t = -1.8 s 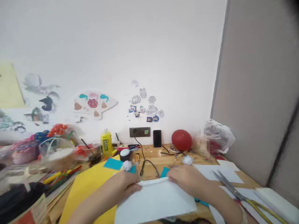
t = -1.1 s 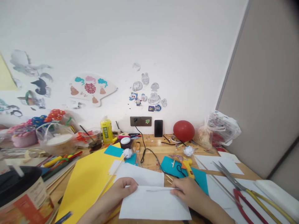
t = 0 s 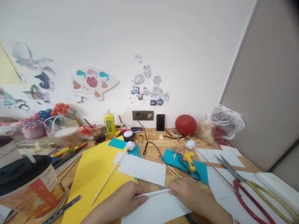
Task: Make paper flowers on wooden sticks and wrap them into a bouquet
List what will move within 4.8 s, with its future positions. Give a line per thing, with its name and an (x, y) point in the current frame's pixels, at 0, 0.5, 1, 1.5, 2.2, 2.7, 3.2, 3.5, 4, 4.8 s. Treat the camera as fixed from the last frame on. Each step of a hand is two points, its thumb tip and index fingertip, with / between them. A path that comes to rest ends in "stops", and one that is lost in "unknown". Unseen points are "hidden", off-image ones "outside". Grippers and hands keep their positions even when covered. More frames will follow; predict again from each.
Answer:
white paper sheet rolled into a tube: (156, 204) (159, 207) (160, 211) (156, 215) (158, 210) (158, 211) (158, 210) (156, 197) (157, 188) (156, 195)
left hand: (145, 194)/(141, 205) (145, 199)/(148, 204) (149, 202)/(147, 212) (149, 206)/(147, 218) (151, 195)/(150, 203) (149, 198)/(150, 202) (152, 197)/(148, 201) (147, 185)/(147, 191) (144, 183)/(146, 185) (144, 195)/(142, 209)
right hand: (171, 186)/(174, 193) (166, 196)/(170, 195) (164, 196)/(168, 197) (163, 199)/(165, 205) (163, 197)/(166, 198) (164, 198)/(167, 198) (163, 197)/(167, 197) (170, 186)/(172, 189) (175, 179)/(173, 182) (171, 182)/(171, 186)

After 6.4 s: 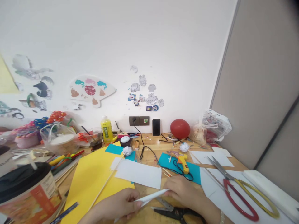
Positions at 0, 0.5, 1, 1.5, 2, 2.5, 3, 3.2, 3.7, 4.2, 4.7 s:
white paper sheet rolled into a tube: (152, 196) (154, 192) (152, 185) (151, 164) (153, 161) (150, 164) (144, 175) (138, 170) (128, 158) (140, 166) (149, 163)
white paper flower on a wooden stick: (110, 177) (110, 177) (110, 177) (117, 164) (136, 166) (121, 161) (130, 173) stops
bare wooden stick: hidden hidden hidden hidden hidden hidden hidden hidden (175, 151) (190, 154) (209, 164)
left hand: (146, 203)/(137, 210) (144, 198)/(146, 201) (135, 185)/(130, 190) (115, 168)/(116, 174) (141, 174)/(138, 183) (121, 166)/(119, 173) (135, 167)/(136, 175) (125, 162)/(125, 166) (118, 161)/(119, 159) (139, 174)/(139, 167) (162, 199)/(167, 185)
right hand: (163, 192)/(166, 193) (166, 187)/(166, 191) (170, 186)/(170, 187) (165, 176)/(159, 170) (160, 177)/(154, 174) (161, 179)/(157, 180) (159, 189)/(159, 188) (162, 186)/(161, 183) (183, 161)/(176, 156) (193, 156)/(189, 158) (227, 190)/(226, 180)

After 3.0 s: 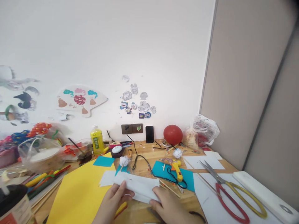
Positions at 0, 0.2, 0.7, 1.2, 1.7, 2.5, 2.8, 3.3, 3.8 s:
white paper sheet rolled into a tube: (138, 188) (131, 182) (121, 171) (133, 178) (142, 174) (138, 186) stops
bare wooden stick: hidden hidden (165, 160) (180, 161) (193, 167) stops
large scissors with red and yellow handles: (221, 180) (221, 180) (221, 180) (221, 180) (224, 182) (226, 176) (226, 180) stops
large white paper sheet: (220, 197) (220, 197) (220, 197) (220, 197) (220, 197) (240, 218) (240, 222) (237, 213) (244, 205)
left hand: (126, 180)/(129, 189) (116, 175)/(117, 179) (109, 175)/(110, 173) (131, 188)/(132, 180) (156, 213)/(160, 196) outside outside outside (207, 215)/(207, 206)
right hand: (153, 202)/(153, 201) (156, 199)/(155, 195) (177, 168)/(170, 164) (186, 163)/(183, 165) (221, 196)/(219, 184) (233, 181)/(223, 175) (228, 190)/(218, 184) outside/(230, 219) (260, 212)/(261, 221)

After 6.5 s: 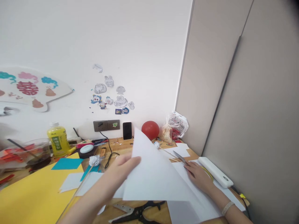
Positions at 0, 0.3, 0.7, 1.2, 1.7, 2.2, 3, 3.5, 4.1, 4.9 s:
large white paper sheet: (154, 174) (134, 180) (117, 180) (108, 171) (110, 172) (107, 171) (106, 171) stops
left hand: (141, 158)/(141, 164) (104, 180)/(102, 187) (85, 174)/(85, 182) (118, 192)/(123, 189) (113, 194)/(119, 193) (112, 193)/(115, 199) (116, 194)/(116, 203) (116, 195)/(116, 203) (116, 195)/(117, 202) (118, 194)/(120, 201)
right hand: (189, 170)/(184, 166) (177, 183)/(166, 175) (148, 195)/(149, 199) (124, 187)/(126, 186) (133, 185)/(130, 187) (129, 189)/(131, 194) (130, 188)/(130, 195) (130, 187)/(128, 193) (131, 189)/(129, 195) (129, 190)/(128, 196)

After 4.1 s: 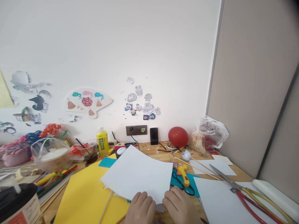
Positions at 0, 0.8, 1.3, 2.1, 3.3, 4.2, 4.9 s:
left hand: (152, 203)/(153, 211) (153, 202)/(156, 210) (155, 203)/(160, 205) (154, 202)/(159, 206) (156, 205)/(157, 211) (156, 204)/(155, 215) (157, 205)/(155, 214)
right hand: (168, 200)/(165, 207) (166, 201)/(164, 207) (166, 201)/(165, 208) (166, 201)/(166, 208) (163, 201)/(164, 207) stops

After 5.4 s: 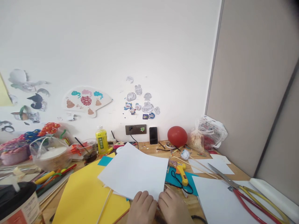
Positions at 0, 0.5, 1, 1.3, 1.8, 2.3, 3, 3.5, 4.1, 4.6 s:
left hand: (155, 203)/(154, 213) (154, 203)/(154, 212) (154, 203)/(154, 212) (153, 202)/(153, 209) (153, 203)/(154, 208) (152, 201)/(154, 208) (152, 203)/(157, 202) (152, 201)/(153, 211) stops

